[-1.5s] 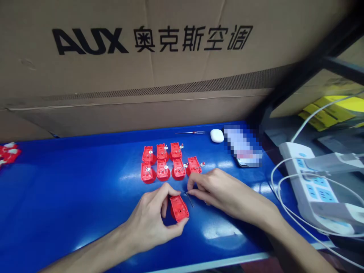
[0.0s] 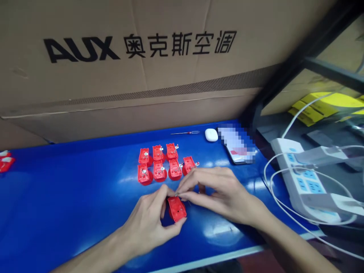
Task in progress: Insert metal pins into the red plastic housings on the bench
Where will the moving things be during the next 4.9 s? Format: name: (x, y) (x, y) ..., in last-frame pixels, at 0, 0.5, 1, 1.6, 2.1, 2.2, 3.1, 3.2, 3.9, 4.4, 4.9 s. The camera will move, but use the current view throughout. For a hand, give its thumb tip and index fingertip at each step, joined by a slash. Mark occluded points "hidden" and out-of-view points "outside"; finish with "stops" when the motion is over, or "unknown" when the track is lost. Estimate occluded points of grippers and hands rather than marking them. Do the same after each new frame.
small metal fitting: (176, 194) (175, 198) (175, 197) (171, 210) (172, 210) (172, 210) (172, 210) hidden hidden hidden (170, 218)
left hand: (180, 216)/(174, 201) (180, 216)/(175, 204) (180, 216)/(173, 204) (180, 215)/(173, 207) (175, 215)/(171, 208) (174, 216)/(172, 208) (176, 217)/(176, 207) (175, 218)/(177, 208) stops
right hand: (184, 199)/(181, 197) (182, 200)/(178, 201) (183, 201)/(178, 201) (179, 216)/(175, 216) (177, 221)/(172, 222) (177, 222)/(172, 221) (177, 217)/(176, 215) (178, 218)/(177, 217) (180, 220)/(177, 217) (176, 222)/(175, 220) (176, 225)/(174, 224)

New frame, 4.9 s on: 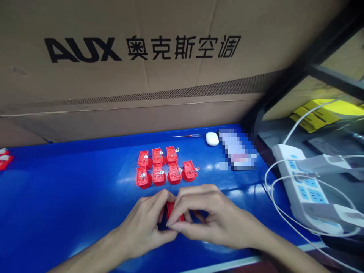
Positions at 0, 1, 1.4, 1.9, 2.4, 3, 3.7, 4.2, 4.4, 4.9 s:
small metal fitting: (168, 227) (173, 210) (173, 210) (174, 210) (174, 210) (174, 207) hidden hidden hidden hidden
left hand: (171, 224)/(173, 213) (179, 225)/(175, 211) (179, 226)/(176, 212) (180, 225)/(177, 210) (179, 226)/(177, 210) (177, 225)/(175, 210) (178, 225)/(176, 209) stops
right hand: (174, 234)/(172, 233) (177, 214)/(175, 211) (178, 217)/(174, 212) (178, 214)/(176, 215) (179, 212)/(175, 215) (175, 210)/(174, 212) (182, 205)/(181, 207) (201, 206)/(199, 208) (197, 206)/(196, 210) (192, 213)/(186, 203)

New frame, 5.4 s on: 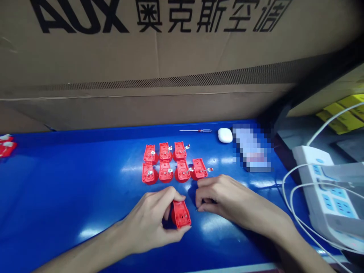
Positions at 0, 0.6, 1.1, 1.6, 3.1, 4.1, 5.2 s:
red plastic housing: (181, 214) (181, 214) (181, 213) (177, 217) (178, 213) (181, 212) (183, 206)
thin metal pin: (198, 208) (237, 228) (207, 228) (189, 210) (188, 209) hidden hidden
left hand: (185, 226)/(183, 204) (187, 228)/(183, 204) (186, 226)/(184, 204) (184, 227)/(184, 210) (185, 222)/(183, 204) (188, 224)/(185, 206) (191, 218)/(196, 206)
right hand: (199, 209)/(204, 213) (231, 235)/(233, 223) (213, 236)/(213, 226) (192, 214)/(188, 212) (189, 213)/(189, 212) (185, 210)/(205, 219) (213, 203)/(215, 203)

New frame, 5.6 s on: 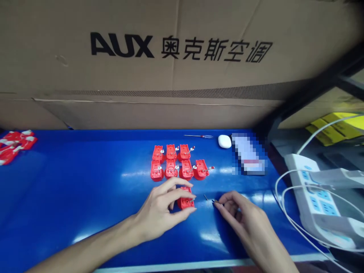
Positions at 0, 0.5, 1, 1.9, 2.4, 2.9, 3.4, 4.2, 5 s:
metal pin with small Santa figure: (213, 201) (210, 204) (196, 196) (196, 202) (196, 202) (196, 193) (196, 199) stops
short dark metal pin: hidden hidden hidden (209, 185) (209, 185) (209, 185) (209, 185) (209, 185) (211, 195)
left hand: (192, 209)/(196, 201) (196, 206)/(199, 195) (192, 205)/(199, 202) (192, 205)/(199, 203) (191, 205)/(196, 203) (192, 214)/(196, 192) (191, 202)/(197, 196) (194, 205)/(198, 200) (190, 208)/(194, 188)
right hand: (217, 204)/(220, 207) (211, 204)/(211, 205) (198, 195)/(201, 200) (201, 209)/(198, 203) (199, 212)/(197, 205) (206, 211)/(202, 195) (201, 206)/(196, 193) (206, 209)/(203, 193) (215, 199)/(215, 198)

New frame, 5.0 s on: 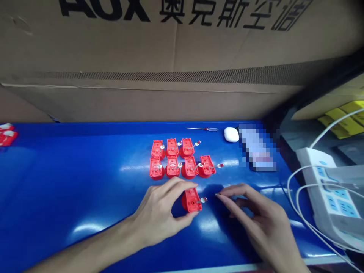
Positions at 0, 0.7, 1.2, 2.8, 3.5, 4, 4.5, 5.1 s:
red plastic housing: (207, 165) (207, 165) (207, 165) (207, 165) (207, 165) (207, 165) (207, 165) (202, 150)
short dark metal pin: (217, 195) (199, 214) (202, 215) (196, 204) (194, 202) (196, 203) (196, 203) hidden
left hand: (193, 209)/(198, 188) (192, 208)/(198, 187) (196, 217)/(200, 208) (192, 209)/(198, 194) (189, 209)/(196, 188) (193, 207)/(197, 188) stops
right hand: (223, 200)/(221, 198) (209, 219)/(205, 219) (214, 222)/(215, 214) (214, 216)/(199, 206) (204, 218)/(196, 205) (216, 214)/(208, 202) (220, 180)/(209, 172) (211, 158)/(207, 162)

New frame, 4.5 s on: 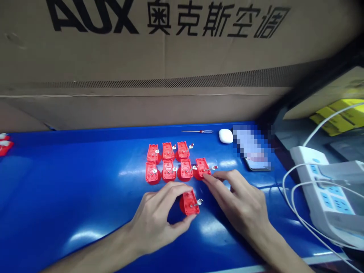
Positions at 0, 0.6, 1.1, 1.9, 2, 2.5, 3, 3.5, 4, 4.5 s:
red plastic housing: (189, 203) (189, 202) (191, 199) (194, 201) (195, 202) (200, 195) (203, 172) stops
red plastic housing: (202, 168) (197, 152) stops
metal pin with small Santa figure: (200, 202) (198, 202) (200, 200) (204, 202) (206, 205) (210, 194) (211, 168) (211, 165) stops
left hand: (189, 211)/(192, 191) (189, 210)/(191, 189) (192, 209)/(191, 188) (192, 214)/(193, 189) (193, 215)/(194, 190) (191, 209)/(197, 180) (180, 201)/(192, 193) (182, 202)/(193, 194) (180, 200)/(191, 193) (178, 198)/(187, 194)
right hand: (216, 182)/(205, 175) (206, 160)/(203, 164) (206, 161)/(200, 160) (198, 224)/(191, 186) (199, 219)/(193, 189) (204, 204)/(198, 181) (205, 180)/(202, 165) (204, 177)/(201, 162) stops

